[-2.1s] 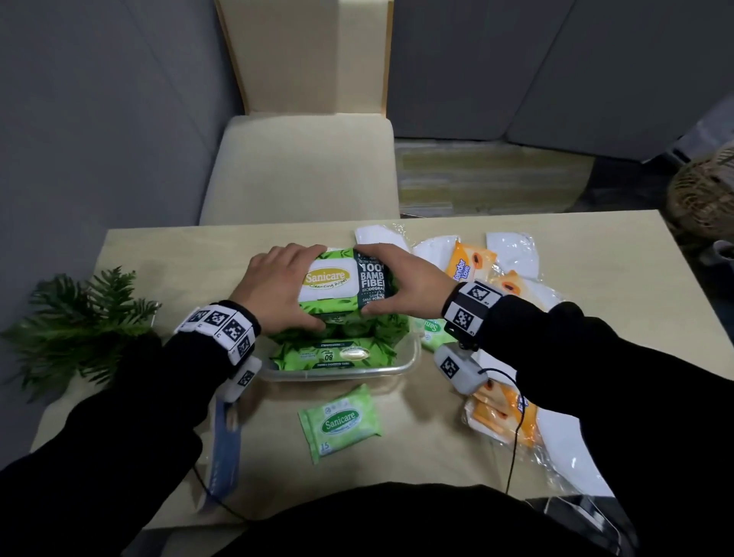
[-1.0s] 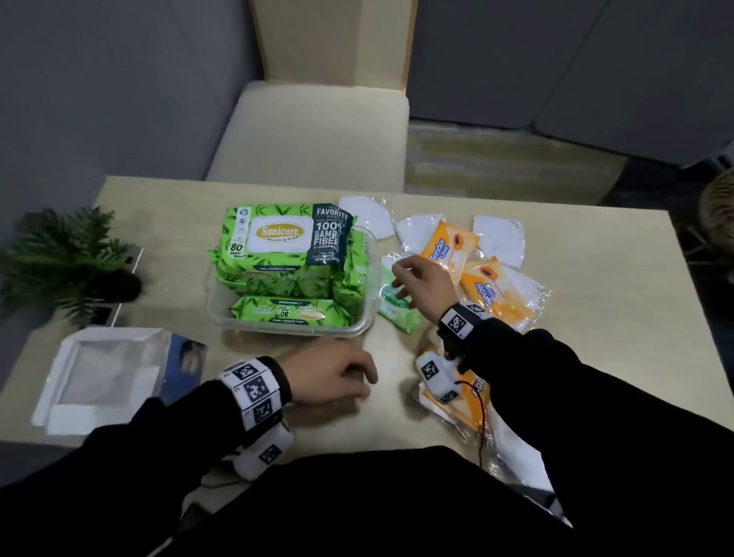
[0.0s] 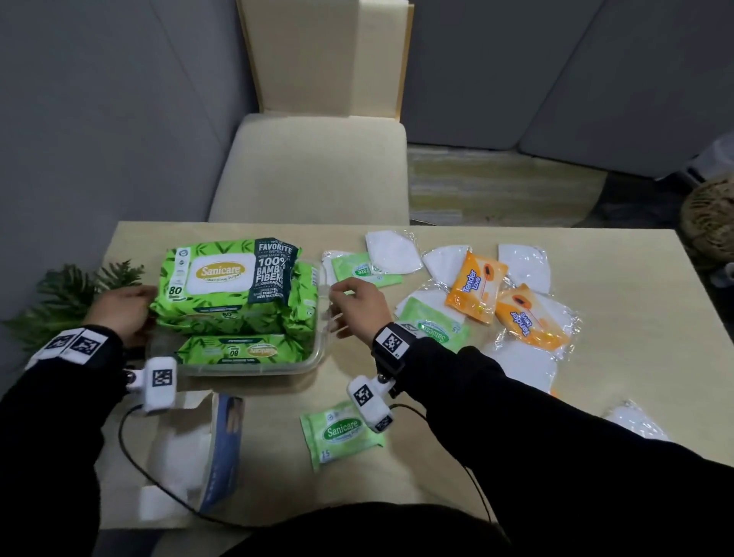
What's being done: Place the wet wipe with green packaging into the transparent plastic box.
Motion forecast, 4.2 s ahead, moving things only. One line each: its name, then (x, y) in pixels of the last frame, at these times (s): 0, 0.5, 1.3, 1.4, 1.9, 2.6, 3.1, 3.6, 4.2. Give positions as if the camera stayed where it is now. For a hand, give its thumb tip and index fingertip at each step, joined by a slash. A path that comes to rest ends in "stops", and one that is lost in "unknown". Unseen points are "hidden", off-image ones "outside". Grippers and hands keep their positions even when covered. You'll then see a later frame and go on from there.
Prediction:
transparent plastic box: (237, 327) (229, 331) (229, 331) (229, 331) (229, 331) (229, 331) (229, 331) (229, 331) (278, 346)
small green wipes pack: (342, 432) (342, 432) (378, 385) (375, 371) (357, 293) (408, 325) (377, 316) (388, 310) (253, 267)
small green wipes pack: (365, 270) (353, 279) (375, 331) (379, 314) hidden hidden hidden hidden hidden
left hand: (160, 303)/(170, 295) (350, 320)/(359, 314) (380, 393)/(369, 373) (380, 374)/(375, 359) (361, 286)/(358, 272) (412, 306)/(410, 305) (381, 300)/(381, 296) (395, 293)/(388, 285) (256, 257)/(246, 228)
right hand: (336, 298)/(332, 295) (372, 307)/(369, 293) (383, 316)/(375, 308) (395, 312)/(372, 303) (378, 299)/(375, 290) (455, 298)/(449, 306) (437, 330)/(439, 331) (415, 299)/(394, 290) (318, 315)/(327, 322)

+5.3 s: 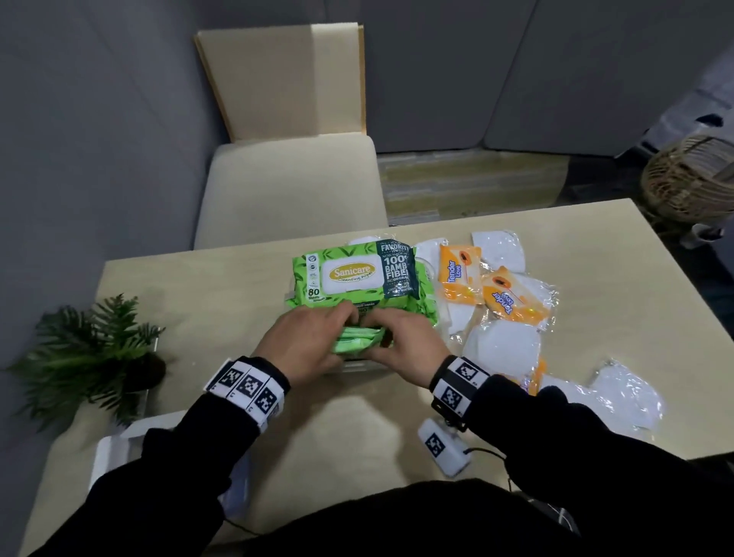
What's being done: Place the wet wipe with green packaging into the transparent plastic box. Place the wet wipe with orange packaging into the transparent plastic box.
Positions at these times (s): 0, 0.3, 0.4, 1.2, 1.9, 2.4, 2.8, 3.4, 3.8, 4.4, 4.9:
small green wipes pack: (358, 339) (341, 337) (342, 330) (335, 336) (335, 333) (328, 333) stops
orange Tender Love wipes pack: (493, 389) (493, 389) (493, 389) (493, 389) (493, 389) (493, 389) (493, 389) (503, 380) (507, 365) (526, 313) (487, 305)
left hand: (341, 358)/(348, 318) (313, 351)/(323, 325) (321, 340)/(328, 308) (323, 333)/(323, 305) (319, 329)/(324, 290) (457, 299)/(454, 287) (517, 351)/(487, 317) (480, 375)/(509, 320) (490, 353)/(470, 334) (543, 320)/(532, 310) (500, 307)/(503, 298)
right hand: (361, 354)/(361, 328) (380, 348)/(385, 338) (380, 345)/(382, 338) (350, 347)/(373, 354) (353, 341)/(382, 347) (507, 307)/(509, 316) (556, 361)/(548, 348) (549, 345)/(537, 335) (549, 344)/(542, 336) (566, 273)/(565, 274) (529, 357)/(537, 356)

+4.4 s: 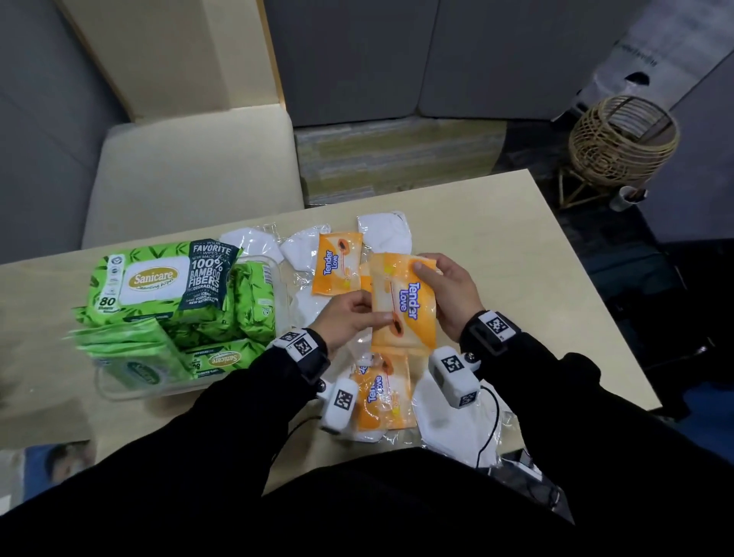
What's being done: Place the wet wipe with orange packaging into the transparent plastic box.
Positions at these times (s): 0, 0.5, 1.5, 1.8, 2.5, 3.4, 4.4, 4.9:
orange Tender Love wipes pack: (404, 302) (367, 296) (390, 314) (378, 319) (340, 288) (327, 287) (387, 315) (449, 331)
orange Tender Love wipes pack: (382, 413) (382, 413) (382, 413) (382, 413) (378, 397) (414, 291) hidden hidden
left hand: (392, 316)/(387, 304) (351, 305)/(354, 295) (385, 307)/(367, 294) (371, 312)/(369, 305) (323, 281)/(319, 266) (332, 294)/(325, 282) (389, 326)/(384, 296) (342, 266)/(321, 256)
right hand: (414, 263)/(414, 265) (389, 354)/(395, 353) (410, 281)/(411, 291) (382, 307)/(377, 306) (394, 362)/(396, 345) (434, 287)/(432, 278) (409, 291)/(394, 299) (454, 315)/(455, 311)

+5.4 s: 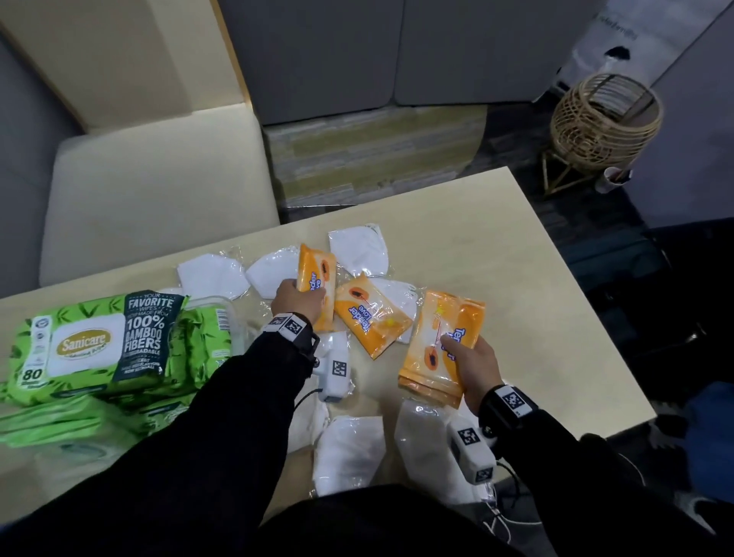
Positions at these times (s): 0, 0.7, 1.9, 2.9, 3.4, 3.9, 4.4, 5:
orange Tender Love wipes pack: (442, 347) (379, 332) (434, 347) (329, 369) (276, 366) (179, 419) (162, 428) (88, 363)
left hand: (321, 288)/(307, 289) (378, 303)/(361, 299) (366, 322)/(343, 302) (309, 351)/(275, 325) (265, 409)/(261, 353) (50, 491)/(124, 382) (116, 496)/(76, 399) (73, 444)/(38, 365)
right hand: (443, 340)/(444, 334) (392, 305)/(381, 315) (426, 355)/(429, 337) (318, 364)/(311, 348) (259, 373)/(264, 349) (203, 387)/(204, 382) (144, 448)/(176, 396) (10, 431)/outside

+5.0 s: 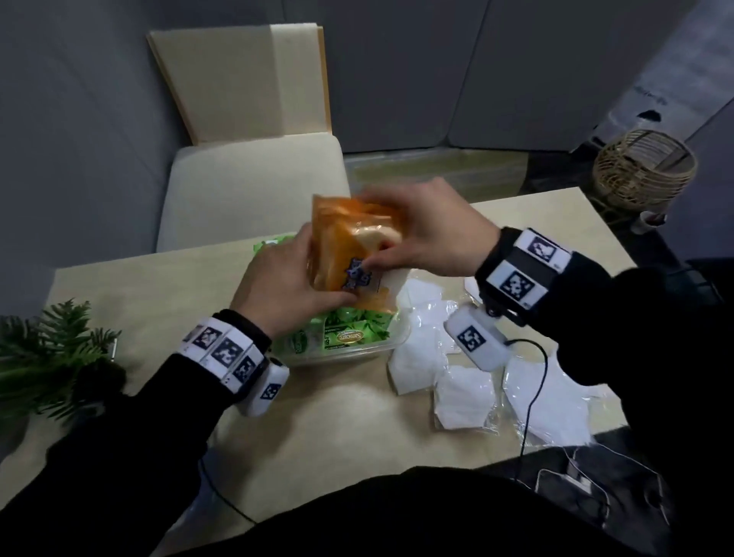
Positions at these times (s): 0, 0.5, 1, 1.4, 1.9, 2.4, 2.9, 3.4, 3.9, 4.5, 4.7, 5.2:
large green Sanicare wipes pack: (272, 246) (272, 246) (272, 246) (272, 246) (272, 246) (272, 246) (272, 246) (272, 246) (272, 246) (321, 254) (315, 250) outside
orange Tender Love wipes pack: (358, 253) (381, 293) (357, 326) (357, 309) (363, 306) (364, 306) (352, 302) (358, 312) stops
left hand: (360, 298)/(333, 247) (382, 329)/(350, 282) (357, 334)/(346, 268) (348, 315)/(332, 277) (356, 337)/(351, 284) (356, 310)/(352, 288) (345, 330)/(338, 297) (348, 325)/(345, 277) (239, 249)/(232, 240) (288, 287)/(278, 235) (297, 294)/(300, 242) (249, 260)/(241, 242)
right hand: (365, 262)/(357, 209) (387, 306)/(372, 262) (355, 320)/(345, 292) (371, 315)/(370, 258) (374, 341)/(379, 296) (375, 321)/(377, 275) (363, 317)/(369, 289) (370, 309)/(368, 288) (387, 253)/(392, 249) (374, 265)/(381, 234) (352, 270)/(342, 236) (396, 249)/(401, 226)

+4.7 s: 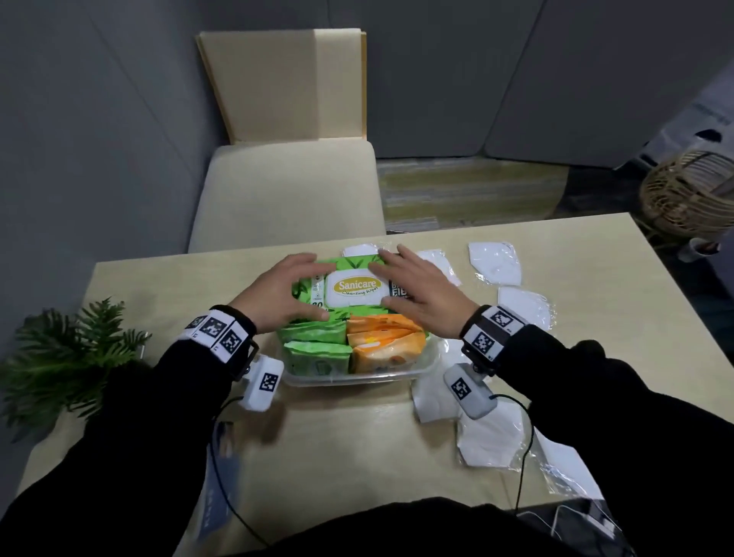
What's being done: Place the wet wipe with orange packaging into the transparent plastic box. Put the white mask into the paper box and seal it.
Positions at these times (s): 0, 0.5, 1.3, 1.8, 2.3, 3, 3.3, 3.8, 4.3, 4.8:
large green Sanicare wipes pack: (356, 286) (142, 268) stops
transparent plastic box: (359, 338) (359, 338) (307, 322) (253, 304) (207, 285) (181, 302) stops
white and blue paper box: (218, 480) (218, 480) (218, 480) (218, 480) (218, 480) (218, 480) (218, 480) (269, 430) (395, 347) (378, 330)
left hand: (326, 315)/(333, 261) (281, 275)/(274, 256) (226, 313)/(233, 312) (185, 346)/(174, 313) (170, 337)/(167, 330) (125, 361)/(116, 344) (134, 379)/(138, 371) (204, 363)/(198, 357) (358, 341)/(333, 321) (377, 344)/(337, 299)
right hand: (385, 295)/(377, 257) (432, 276)/(439, 250) (380, 279)/(380, 292) (336, 286)/(335, 284) (271, 277)/(265, 262) (253, 293)/(243, 286) (225, 415)/(220, 399) (282, 371)/(267, 372) (450, 338)/(447, 353) (432, 349)/(447, 361)

